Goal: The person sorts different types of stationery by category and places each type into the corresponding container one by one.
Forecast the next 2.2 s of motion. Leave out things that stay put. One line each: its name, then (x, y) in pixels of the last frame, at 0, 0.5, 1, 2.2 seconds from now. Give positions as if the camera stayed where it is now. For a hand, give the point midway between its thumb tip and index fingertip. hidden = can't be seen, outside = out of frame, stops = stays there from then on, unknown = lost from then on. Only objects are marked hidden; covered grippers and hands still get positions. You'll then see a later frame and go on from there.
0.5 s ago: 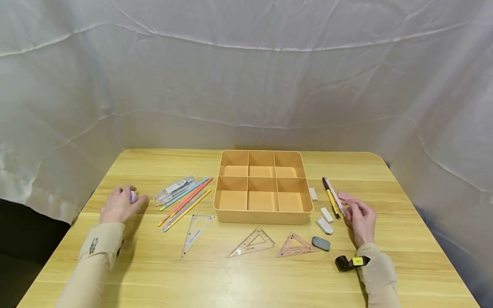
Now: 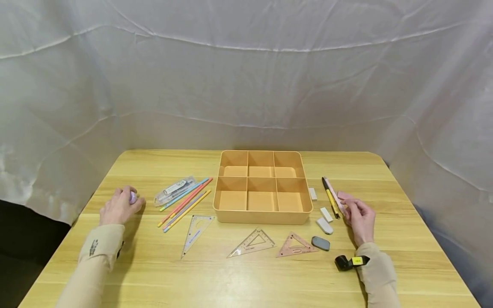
lilac pencil sharpener: (132, 198) (140, 189) (164, 179) (212, 159)
left hand: (141, 195) (150, 186) (173, 175) (215, 153)

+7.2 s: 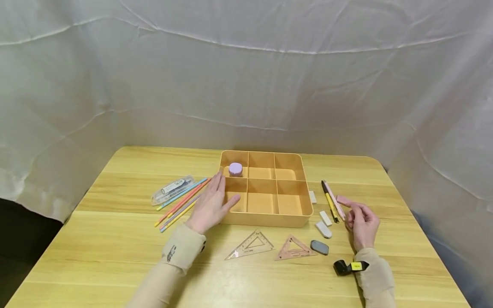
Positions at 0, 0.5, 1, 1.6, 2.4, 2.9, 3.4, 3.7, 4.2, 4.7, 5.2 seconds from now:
pink pen: (335, 201) (335, 201) (335, 201) (335, 201) (335, 201) (335, 201) (334, 200) (334, 200) (334, 199) (337, 195) (334, 171)
right hand: (350, 203) (348, 204) (346, 204) (336, 201) (335, 196) (340, 207) (338, 208) (338, 208) (338, 207) (339, 206) (337, 180)

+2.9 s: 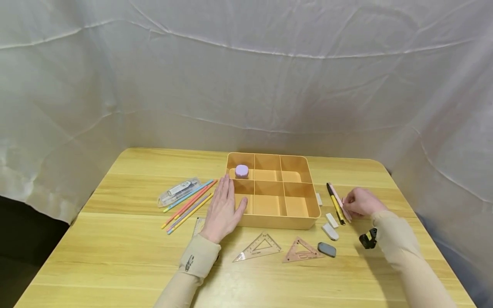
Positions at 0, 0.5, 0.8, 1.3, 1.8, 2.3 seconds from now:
pink pen: (340, 202) (340, 202) (340, 202) (340, 201) (343, 198) (340, 174)
right hand: (346, 209) (344, 210) (344, 210) (344, 209) (345, 208) (343, 183)

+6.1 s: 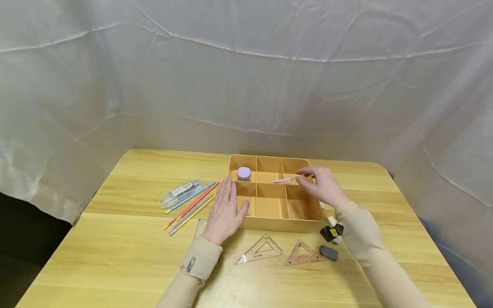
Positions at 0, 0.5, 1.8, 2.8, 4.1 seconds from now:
right hand: (298, 176) (334, 197) (343, 219) stops

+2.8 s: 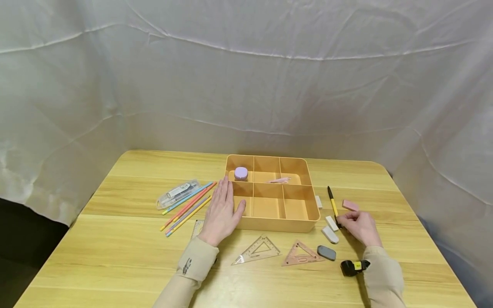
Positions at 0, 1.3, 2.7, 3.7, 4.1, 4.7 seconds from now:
yellow and black pen: (334, 206) (334, 207) (337, 207) (342, 194) (339, 187) (321, 177)
right hand: (341, 220) (340, 220) (342, 220) (344, 206) (343, 201) (331, 189)

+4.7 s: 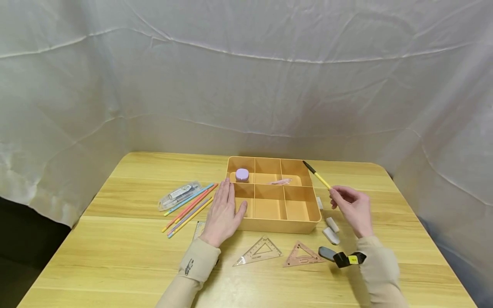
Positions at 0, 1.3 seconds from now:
yellow and black pen: (321, 179) (291, 176)
right hand: (332, 190) (300, 177)

